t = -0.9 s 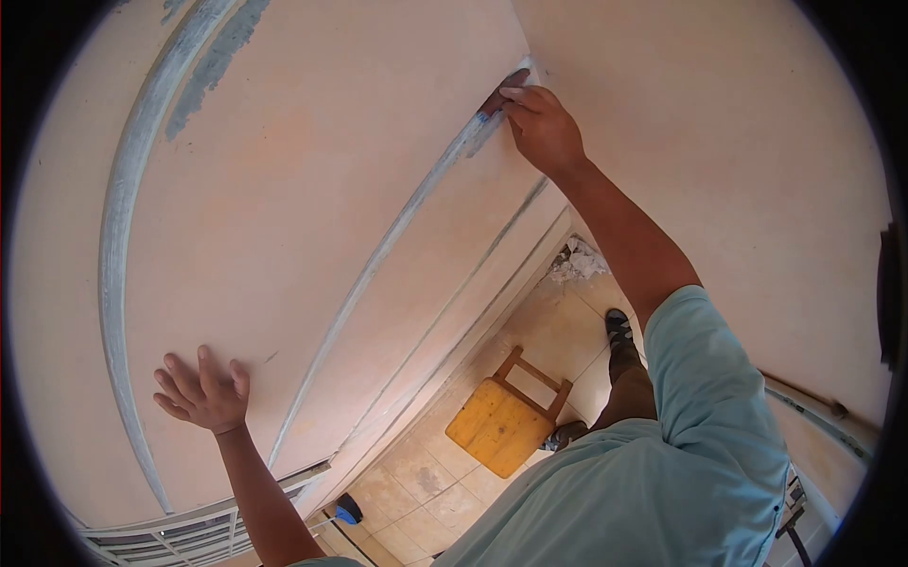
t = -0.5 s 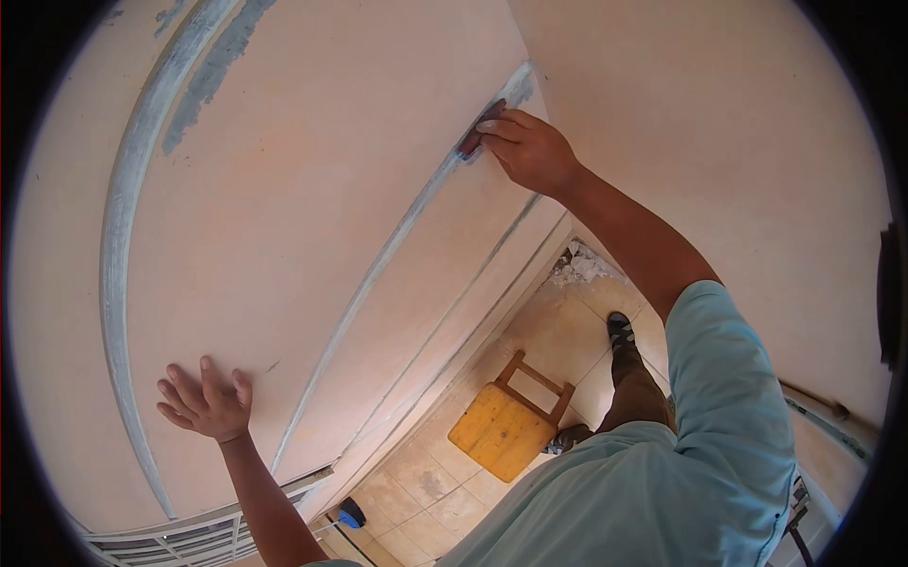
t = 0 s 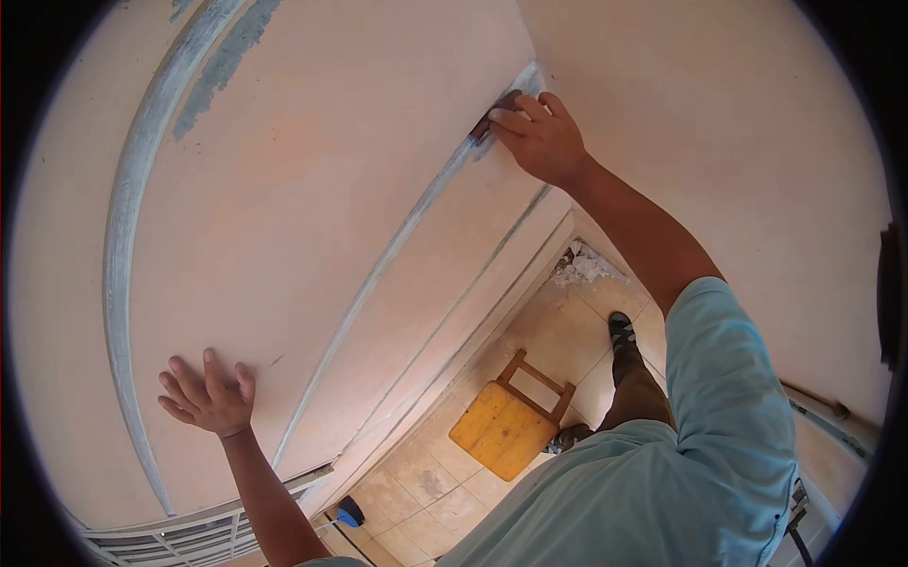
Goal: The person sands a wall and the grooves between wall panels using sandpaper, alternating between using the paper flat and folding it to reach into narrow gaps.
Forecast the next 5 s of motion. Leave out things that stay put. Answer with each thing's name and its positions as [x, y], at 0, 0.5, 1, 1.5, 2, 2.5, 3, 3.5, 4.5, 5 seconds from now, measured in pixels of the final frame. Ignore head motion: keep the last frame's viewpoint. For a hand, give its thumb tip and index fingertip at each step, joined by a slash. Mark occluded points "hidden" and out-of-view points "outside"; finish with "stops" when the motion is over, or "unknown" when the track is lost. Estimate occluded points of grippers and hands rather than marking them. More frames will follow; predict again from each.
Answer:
folded dark brown sandpaper: [494, 116] [499, 112] [474, 140] [462, 155] [479, 134] [519, 87] [518, 87] [532, 109] [471, 140] [439, 186]
left hand: [234, 362]/[203, 345] [235, 364]/[205, 348] [234, 363]/[205, 346] [238, 357]/[209, 339] [382, 176]/[372, 128] [378, 179]/[370, 132] stops
right hand: [509, 129]/[504, 127] [497, 144]/[487, 135] [490, 150]/[483, 145] [477, 169]/[470, 163] [493, 147]/[488, 141] [520, 120]/[512, 113] [518, 116]/[512, 111] [536, 98]/[537, 109] [483, 125]/[486, 134] [449, 169]/[456, 184]

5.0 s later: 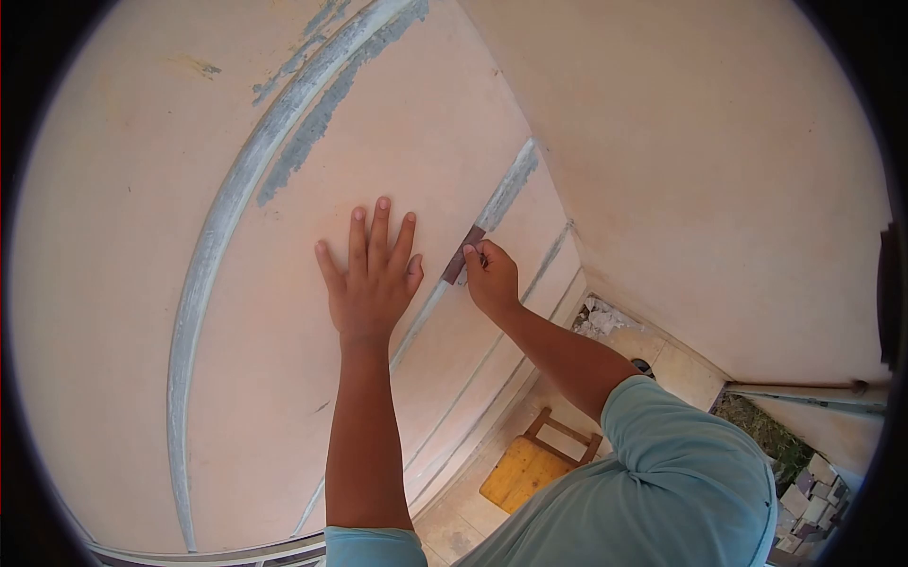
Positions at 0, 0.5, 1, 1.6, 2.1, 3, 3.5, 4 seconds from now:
folded dark brown sandpaper: [463, 255] [461, 342] [658, 364] [510, 324] [203, 310] [180, 463] [187, 502] [186, 500]
right hand: [470, 240]/[477, 252] [466, 334]/[471, 340] [654, 355]/[656, 361] [522, 324]/[517, 318] [214, 298]/[199, 308] [189, 462]/[181, 467] [195, 502]/[186, 502] [191, 499]/[188, 501]

